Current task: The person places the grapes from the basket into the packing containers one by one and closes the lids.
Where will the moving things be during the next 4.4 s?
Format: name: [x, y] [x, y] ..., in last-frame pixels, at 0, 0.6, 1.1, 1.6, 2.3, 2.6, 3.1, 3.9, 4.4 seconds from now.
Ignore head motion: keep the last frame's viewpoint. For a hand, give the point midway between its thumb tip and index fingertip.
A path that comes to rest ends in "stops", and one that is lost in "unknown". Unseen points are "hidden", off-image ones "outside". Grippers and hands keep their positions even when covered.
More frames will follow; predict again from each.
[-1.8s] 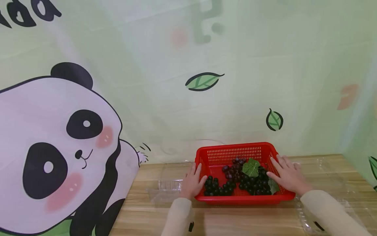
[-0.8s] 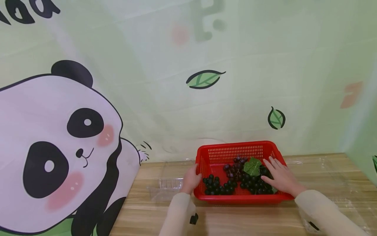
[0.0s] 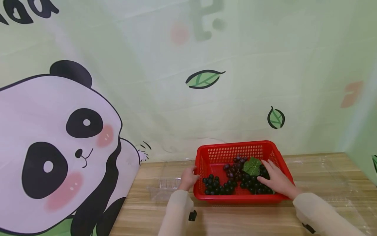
right hand: [252, 165] [257, 162] [258, 159] [258, 156] [255, 158] [255, 159] [253, 162] [251, 163] [247, 163]

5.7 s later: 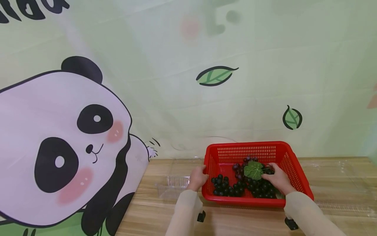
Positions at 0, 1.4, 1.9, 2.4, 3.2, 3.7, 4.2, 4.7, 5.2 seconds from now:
large black grape bunch with green leaves: [262, 182] [263, 181] [265, 179] [271, 176] [285, 171] [297, 170] [315, 171] [333, 178] [342, 190]
right hand: [256, 166] [255, 162] [257, 160] [260, 156] [273, 149] [284, 147] [300, 147] [314, 151] [320, 161]

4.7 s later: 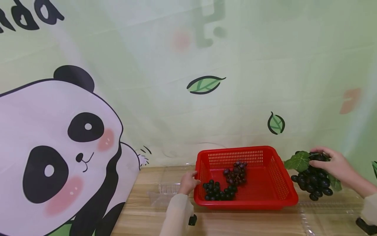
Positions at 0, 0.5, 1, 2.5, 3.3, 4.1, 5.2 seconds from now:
large black grape bunch with green leaves: [313, 177] [323, 188] [328, 199] [333, 214] [335, 215] [343, 218] hidden
right hand: [296, 153] [302, 162] [306, 172] [307, 188] [310, 188] [320, 193] unknown

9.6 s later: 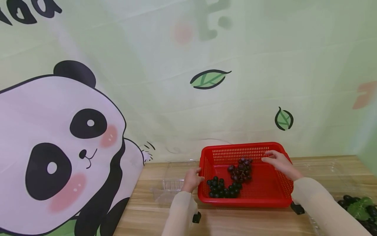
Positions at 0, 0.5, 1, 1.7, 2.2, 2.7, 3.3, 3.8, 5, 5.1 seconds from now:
right hand: [255, 153] [249, 154] [246, 155] [241, 159] [240, 160] [237, 161] [235, 162] [234, 165] [234, 168] [234, 168]

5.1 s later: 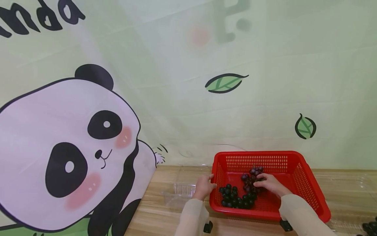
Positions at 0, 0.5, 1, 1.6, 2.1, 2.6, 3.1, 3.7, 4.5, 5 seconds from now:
right hand: [248, 176] [248, 176] [246, 178] [247, 178] [248, 178] [248, 178] [246, 178] [245, 183] [247, 182] [248, 182]

